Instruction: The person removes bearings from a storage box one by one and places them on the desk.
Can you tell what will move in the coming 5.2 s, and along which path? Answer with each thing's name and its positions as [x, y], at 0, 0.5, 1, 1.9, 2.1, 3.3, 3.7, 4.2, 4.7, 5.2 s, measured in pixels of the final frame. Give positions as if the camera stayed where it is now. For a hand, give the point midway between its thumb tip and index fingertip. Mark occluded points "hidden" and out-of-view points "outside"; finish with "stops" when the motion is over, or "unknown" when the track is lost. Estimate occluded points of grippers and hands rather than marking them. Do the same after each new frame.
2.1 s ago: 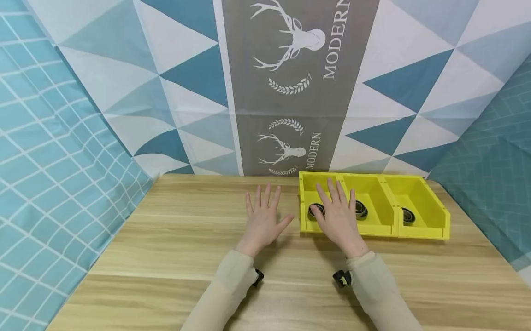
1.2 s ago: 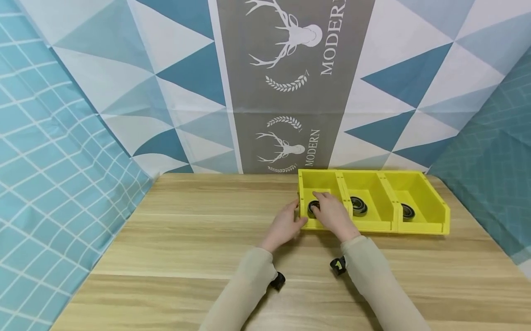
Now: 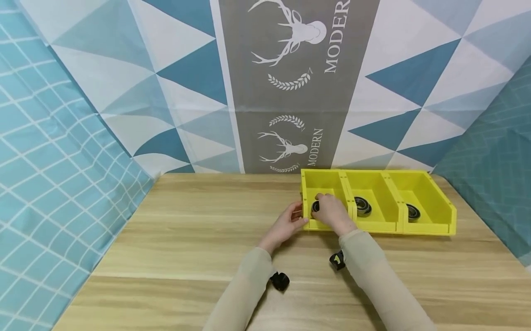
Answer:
black and silver ring bearing: [316, 206] [316, 205] [317, 203] [319, 207] [319, 208] [317, 227] [314, 236] [310, 242] [308, 250] [307, 254]
right hand: [311, 207] [312, 206] [311, 203] [311, 207] [311, 210] [308, 229] [304, 238] [301, 246] [301, 255] [300, 260]

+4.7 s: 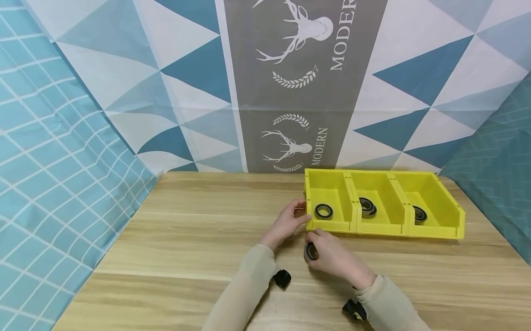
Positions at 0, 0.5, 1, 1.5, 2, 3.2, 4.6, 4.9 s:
right hand: [304, 256] [303, 261] [304, 263] [304, 263] [304, 263] [300, 259] [314, 204] [313, 208]

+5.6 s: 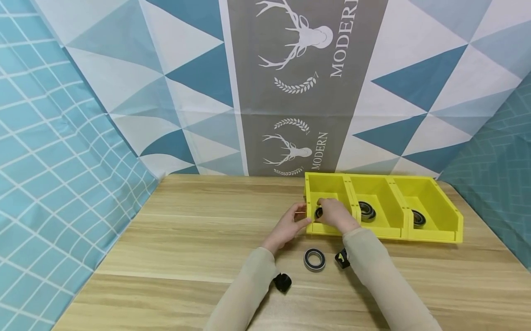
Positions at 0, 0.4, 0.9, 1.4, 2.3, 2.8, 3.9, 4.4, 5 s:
black and silver ring bearing: [319, 213] [319, 213] [320, 213] [321, 212] [322, 211] [323, 211] [325, 213] [324, 219] [324, 233]
right hand: [313, 214] [314, 215] [314, 215] [315, 214] [318, 212] [319, 211] [317, 211] [315, 219] [314, 234]

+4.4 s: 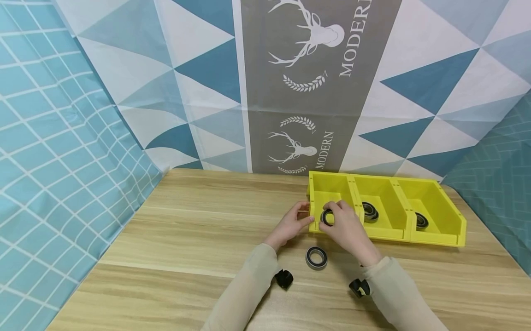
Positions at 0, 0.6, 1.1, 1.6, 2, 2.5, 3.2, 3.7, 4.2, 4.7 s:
black and silver ring bearing: [329, 218] [328, 231] [325, 245] [321, 262] [320, 280] [316, 295] [315, 300] [314, 304] stops
right hand: [319, 217] [318, 233] [314, 249] [311, 267] [308, 284] [305, 302] [305, 308] [306, 311] stops

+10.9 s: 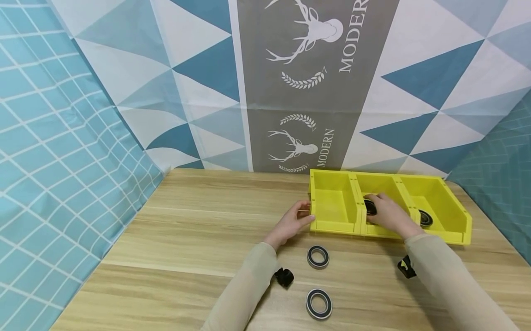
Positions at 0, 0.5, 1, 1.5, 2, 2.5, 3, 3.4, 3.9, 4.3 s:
black and silver ring bearing: [370, 206] [369, 206] [369, 206] [368, 205] [369, 206] [371, 204] [375, 203] [376, 205] [377, 207] [376, 216]

